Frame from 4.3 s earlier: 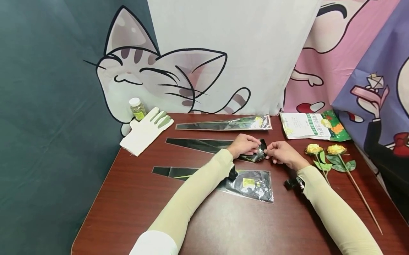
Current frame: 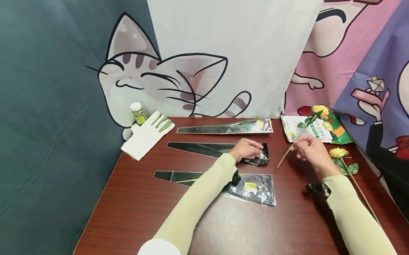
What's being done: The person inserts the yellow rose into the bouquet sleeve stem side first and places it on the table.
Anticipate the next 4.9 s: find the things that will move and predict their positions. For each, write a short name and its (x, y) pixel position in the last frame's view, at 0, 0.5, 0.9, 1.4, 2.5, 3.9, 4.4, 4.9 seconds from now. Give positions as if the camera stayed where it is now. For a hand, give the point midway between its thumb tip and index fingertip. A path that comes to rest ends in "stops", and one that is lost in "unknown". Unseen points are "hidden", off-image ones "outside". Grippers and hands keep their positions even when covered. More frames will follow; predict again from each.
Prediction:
yellow rose: (300, 135) (295, 130) (298, 133) (293, 134) (283, 138) (273, 139) stops
left hand: (264, 151) (264, 151) (264, 150) (263, 146) (263, 140) (261, 136) stops
right hand: (296, 142) (289, 133) (288, 135) (283, 137) (274, 138) (272, 136) (268, 138) (276, 136)

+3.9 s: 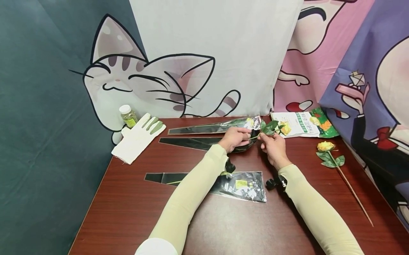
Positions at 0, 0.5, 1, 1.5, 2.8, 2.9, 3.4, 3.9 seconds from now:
right hand: (262, 133) (258, 135) (265, 133) (262, 134) (263, 135) (262, 135) (257, 134) (254, 136)

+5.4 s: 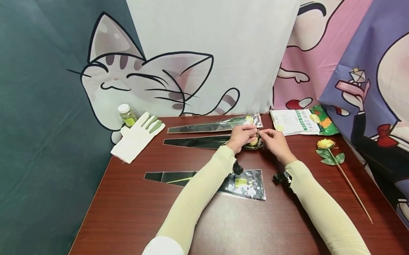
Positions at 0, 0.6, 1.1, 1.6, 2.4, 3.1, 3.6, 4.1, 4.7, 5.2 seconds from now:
black tapered bouquet sleeve with gold label: (223, 185) (223, 185) (223, 185) (223, 185) (223, 185) (223, 185) (212, 182) (212, 182) (212, 178) (212, 177)
yellow rose: (252, 141) (234, 143) (232, 142) stops
left hand: (258, 128) (237, 131) (211, 137) (202, 142) (201, 140) (209, 156) (217, 176) (217, 179) (217, 175) (218, 173)
right hand: (259, 133) (258, 134) (259, 135) (260, 134) (263, 131) (260, 142) (250, 165) (252, 175) (260, 179) (260, 174)

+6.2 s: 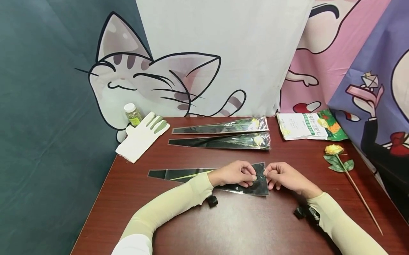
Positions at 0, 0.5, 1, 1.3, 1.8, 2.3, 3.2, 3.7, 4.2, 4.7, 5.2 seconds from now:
yellow rose: (351, 181) (351, 181) (351, 181) (351, 181) (351, 181) (351, 181) (351, 181) (351, 181) (351, 181) (344, 182) (338, 184)
left hand: (257, 179) (262, 179) (259, 174) (258, 174) (259, 177) (257, 172) stops
right hand: (265, 177) (263, 178) (259, 179) (262, 180) (265, 181) (266, 177) (300, 168) (331, 173) (355, 179) (356, 190) (344, 189)

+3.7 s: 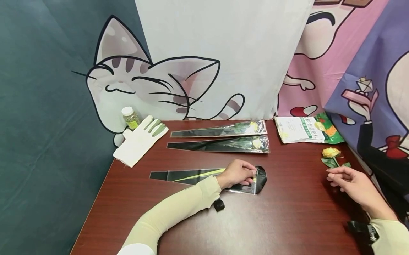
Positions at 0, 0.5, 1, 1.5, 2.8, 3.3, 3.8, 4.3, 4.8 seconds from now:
yellow rose: (338, 166) (338, 166) (348, 186) (344, 188) (296, 158) (285, 152) (282, 153) (278, 155) (273, 158)
left hand: (257, 174) (257, 174) (257, 174) (257, 174) (258, 174) (258, 174) (257, 173) (258, 170) (257, 162)
right hand: (329, 176) (353, 181) (353, 192) (342, 191) (291, 162) (277, 155) (272, 158) (268, 159) (264, 160)

